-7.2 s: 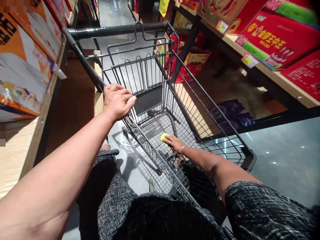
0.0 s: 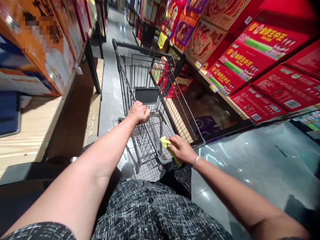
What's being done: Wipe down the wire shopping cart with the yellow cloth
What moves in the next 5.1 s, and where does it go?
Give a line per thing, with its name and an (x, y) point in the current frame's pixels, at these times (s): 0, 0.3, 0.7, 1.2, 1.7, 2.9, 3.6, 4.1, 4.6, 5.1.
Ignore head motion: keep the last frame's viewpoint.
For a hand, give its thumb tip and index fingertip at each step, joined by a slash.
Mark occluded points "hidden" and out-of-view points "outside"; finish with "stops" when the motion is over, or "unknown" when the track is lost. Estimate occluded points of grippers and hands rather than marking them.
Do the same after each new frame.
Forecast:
black wire shopping cart: (154, 112) (156, 113) (164, 112) (175, 116) (173, 122) (162, 109) stops
yellow cloth: (170, 148) (175, 147) (200, 133) (177, 121) (186, 123) (138, 108) (69, 131) (14, 161) (90, 159) (103, 156)
left hand: (150, 111)/(146, 117) (155, 115)/(149, 121) (184, 125)/(172, 126) (154, 95)/(151, 86) (134, 108)/(130, 99) (133, 118)/(120, 93) (71, 141)/(63, 136) (31, 158)/(42, 147) (88, 165)/(85, 157) (104, 158)/(107, 149)
right hand: (170, 146)/(166, 142) (178, 148)/(174, 143) (200, 133)/(198, 131) (180, 117)/(178, 113) (186, 123)/(184, 119) (143, 101)/(138, 93) (90, 118)/(70, 102) (32, 179)/outside (97, 161)/(94, 159) (115, 173)/(101, 160)

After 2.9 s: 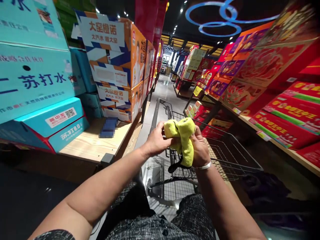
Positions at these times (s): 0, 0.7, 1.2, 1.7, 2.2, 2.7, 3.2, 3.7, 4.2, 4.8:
yellow cloth: (182, 137) (144, 140) (124, 147) (143, 163) (150, 163) (158, 164) (153, 140) (171, 147) (156, 138) (176, 137)
left hand: (178, 141)/(172, 127) (144, 146)/(140, 143) (128, 149)/(129, 146) (141, 166)/(140, 160) (154, 163)/(153, 160) (161, 167)/(158, 161) (147, 122)/(156, 126) (151, 119)/(162, 130) (149, 116)/(162, 126) (168, 140)/(167, 134)
right hand: (186, 133)/(182, 128) (155, 136)/(151, 128) (130, 157)/(122, 151) (148, 165)/(146, 163) (153, 182)/(150, 165) (162, 176)/(157, 154) (153, 147)/(148, 145) (174, 154)/(170, 153) (158, 142)/(151, 139) (179, 144)/(177, 131)

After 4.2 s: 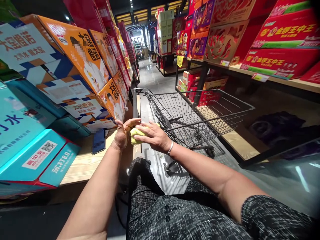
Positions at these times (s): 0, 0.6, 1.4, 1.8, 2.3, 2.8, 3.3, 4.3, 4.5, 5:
black wire shopping cart: (190, 120) (190, 119) (187, 116) (183, 117) (180, 118) (178, 119) stops
yellow cloth: (140, 135) (161, 124) (159, 128) (165, 140) (160, 138) (192, 133) (157, 127) (170, 127) (184, 126) (173, 127)
left hand: (116, 118)/(141, 120) (154, 131)/(152, 125) (141, 124)/(142, 124) (136, 125)/(136, 126) (136, 124)/(134, 126) (148, 130)/(146, 129) (147, 126)/(143, 129) (157, 138)/(158, 126) (156, 135)/(155, 127) (155, 132)/(158, 123)
right hand: (144, 137)/(135, 137) (167, 129)/(160, 118) (166, 132)/(158, 124) (166, 145)/(160, 145) (161, 142)/(154, 141) (194, 137)/(186, 136) (166, 130)/(156, 124) (176, 131)/(169, 123) (188, 130)/(181, 123) (179, 132)/(173, 123)

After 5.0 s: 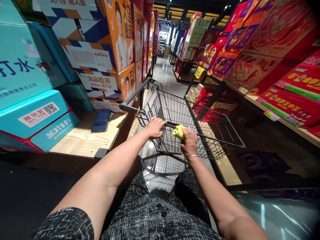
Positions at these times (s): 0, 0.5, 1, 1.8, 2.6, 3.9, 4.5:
black wire shopping cart: (181, 125) (180, 121) (183, 123) (180, 120) (175, 119) (185, 114) (187, 113)
yellow cloth: (179, 132) (182, 150) (190, 130) (190, 130) (202, 134) (191, 142) (199, 150)
left hand: (161, 132)/(167, 123) (161, 125)/(164, 121) (159, 127)/(164, 117) (111, 119)/(104, 113) (173, 129)/(176, 120) (177, 119)/(172, 118) (195, 126)/(195, 122)
right hand: (183, 139)/(180, 128) (181, 151)/(176, 149) (195, 133)/(189, 127) (193, 134)/(191, 128) (208, 141)/(202, 131) (190, 146)/(185, 143) (195, 151)/(191, 150)

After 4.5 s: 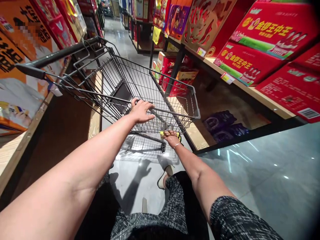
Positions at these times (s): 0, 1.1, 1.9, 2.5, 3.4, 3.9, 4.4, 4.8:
black wire shopping cart: (140, 100) (136, 100) (140, 100) (139, 106) (134, 116) (133, 119) (133, 118) (133, 116)
yellow cloth: (169, 135) (178, 115) (188, 115) (178, 126) (158, 160) (190, 138) (153, 168) (153, 169)
left hand: (154, 116)/(154, 109) (148, 115)/(151, 110) (154, 116)/(158, 111) (148, 118)/(149, 113) (145, 132)/(143, 133) (140, 134)/(142, 133) (137, 135)/(138, 135) (134, 132)/(135, 132)
right hand: (165, 138)/(161, 138) (181, 123)/(175, 116) (190, 121)/(188, 112) (179, 137)/(176, 125) (167, 167)/(157, 158) (192, 146)/(192, 131) (156, 178)/(145, 171) (150, 180)/(143, 178)

